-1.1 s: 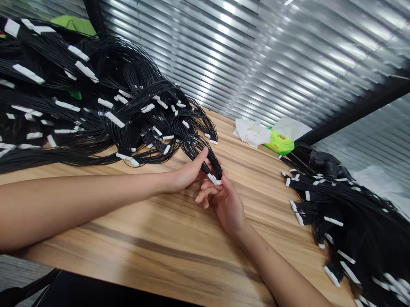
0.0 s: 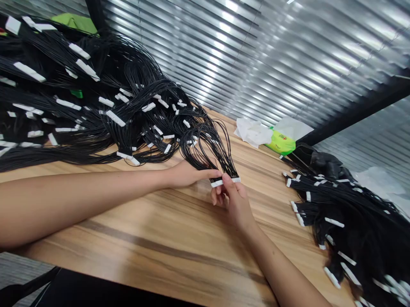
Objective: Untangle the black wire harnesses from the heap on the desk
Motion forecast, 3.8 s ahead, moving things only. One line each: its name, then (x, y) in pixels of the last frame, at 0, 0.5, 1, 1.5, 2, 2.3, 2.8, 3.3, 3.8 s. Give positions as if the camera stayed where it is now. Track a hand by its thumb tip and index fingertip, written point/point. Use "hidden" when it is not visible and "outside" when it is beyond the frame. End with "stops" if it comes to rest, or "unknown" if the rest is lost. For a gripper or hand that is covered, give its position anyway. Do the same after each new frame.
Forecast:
black wire harness with white connectors: (213, 156) (210, 157) (204, 158) (204, 158) (203, 158) (203, 161) (213, 161) (231, 154) (229, 158)
left hand: (223, 173)/(221, 181) (223, 171)/(226, 174) (222, 189)/(229, 168) (223, 186)/(229, 179) (222, 188)/(227, 174) (221, 195)/(228, 173) (225, 175)/(228, 171) (221, 178)/(225, 176) (222, 181)/(220, 179)
right hand: (224, 173)/(218, 195) (224, 170)/(220, 189) (219, 174)/(221, 195) (223, 175)/(223, 200) (224, 174)/(224, 199) (226, 176)/(222, 205) (233, 175)/(231, 196) (244, 173)/(237, 189) (239, 178)/(233, 194)

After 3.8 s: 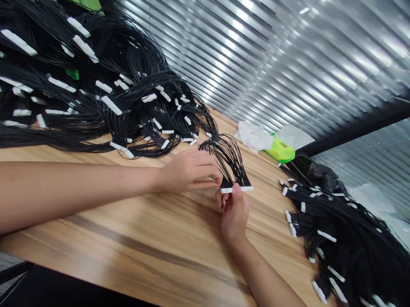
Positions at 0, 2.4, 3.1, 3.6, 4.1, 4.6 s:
black wire harness with white connectors: (229, 161) (209, 172) (237, 164) (243, 162) (234, 162) (231, 162)
left hand: (219, 184)/(217, 182) (216, 184)/(223, 186) (215, 170)/(215, 167) (219, 177)/(217, 169) (219, 180)/(221, 181) (219, 181)/(222, 183)
right hand: (237, 182)/(228, 199) (226, 197)/(213, 210) (245, 189)/(231, 201) (248, 183)/(235, 195) (241, 185)/(227, 198) (240, 184)/(226, 198)

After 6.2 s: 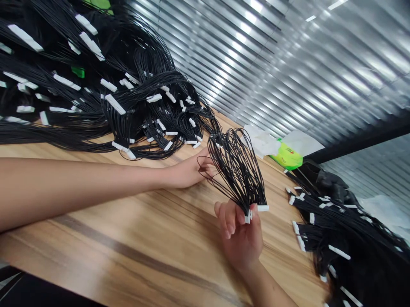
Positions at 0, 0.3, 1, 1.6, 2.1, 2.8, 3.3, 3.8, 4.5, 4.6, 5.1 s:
black wire harness with white connectors: (237, 171) (233, 167) (229, 173) (211, 176) (213, 177) (205, 177) (210, 179) (229, 172) (209, 177) (208, 175) (207, 170)
right hand: (256, 201)/(238, 228) (250, 192)/(243, 218) (245, 204)/(232, 222) (239, 198)/(227, 222) (243, 191)/(235, 221) (230, 194)/(222, 223) (226, 204)/(212, 224) (244, 195)/(228, 213) (227, 194)/(213, 215) (221, 195)/(206, 218) (213, 204)/(191, 213)

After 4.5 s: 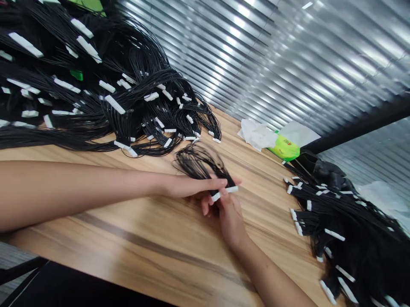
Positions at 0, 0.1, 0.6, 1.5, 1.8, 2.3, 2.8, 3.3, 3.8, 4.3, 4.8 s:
black wire harness with white connectors: (207, 169) (206, 167) (205, 162) (200, 164) (202, 165) (204, 167) (205, 167) (202, 168) stops
left hand: (231, 181)/(233, 206) (227, 180)/(234, 201) (216, 174)/(222, 180) (229, 199)/(232, 190) (229, 201)/(235, 185) (229, 198)/(233, 190) (230, 188)/(241, 194) (231, 193)/(245, 185) (233, 198)/(241, 191) (227, 179)/(237, 193) (224, 177)/(234, 198)
right hand: (225, 184)/(212, 204) (219, 185)/(206, 207) (212, 193)/(192, 203) (222, 191)/(214, 213) (228, 186)/(224, 210) (234, 187)/(226, 211) (232, 188)/(216, 210) (233, 185)/(216, 206) (227, 191)/(209, 216) (223, 192)/(213, 215) (222, 196)/(204, 221)

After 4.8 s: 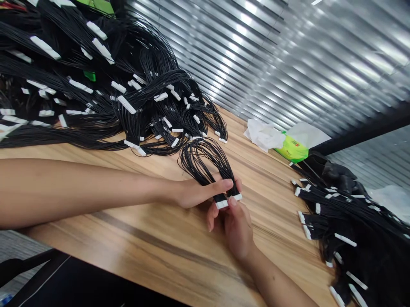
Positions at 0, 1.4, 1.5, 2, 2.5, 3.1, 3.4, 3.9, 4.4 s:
black wire harness with white connectors: (209, 170) (240, 164) (246, 161) (249, 163) (259, 165) (244, 166) (249, 165) (254, 167) (252, 166)
left hand: (235, 177)/(242, 198) (229, 174)/(207, 196) (232, 177)/(216, 188) (234, 183)/(233, 176) (229, 173)/(229, 176) (231, 174)/(233, 176) (232, 182)/(234, 184) (231, 185)/(235, 181) (233, 186)/(237, 185)
right hand: (231, 196)/(212, 220) (253, 189)/(230, 203) (258, 186)/(236, 199) (260, 186)/(237, 197) (266, 191)/(243, 199) (257, 201)/(233, 211) (260, 193)/(233, 202) (266, 188)/(241, 196) (260, 191)/(237, 200)

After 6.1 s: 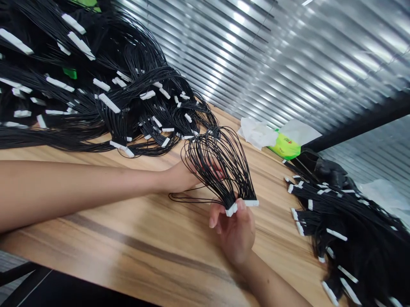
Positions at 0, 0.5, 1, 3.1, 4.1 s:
black wire harness with white connectors: (221, 169) (210, 173) (213, 175) (212, 178) (240, 164)
right hand: (238, 197)/(221, 212) (232, 198)/(213, 215) (239, 200)/(220, 221) (237, 204)/(221, 211) (248, 191)/(228, 196)

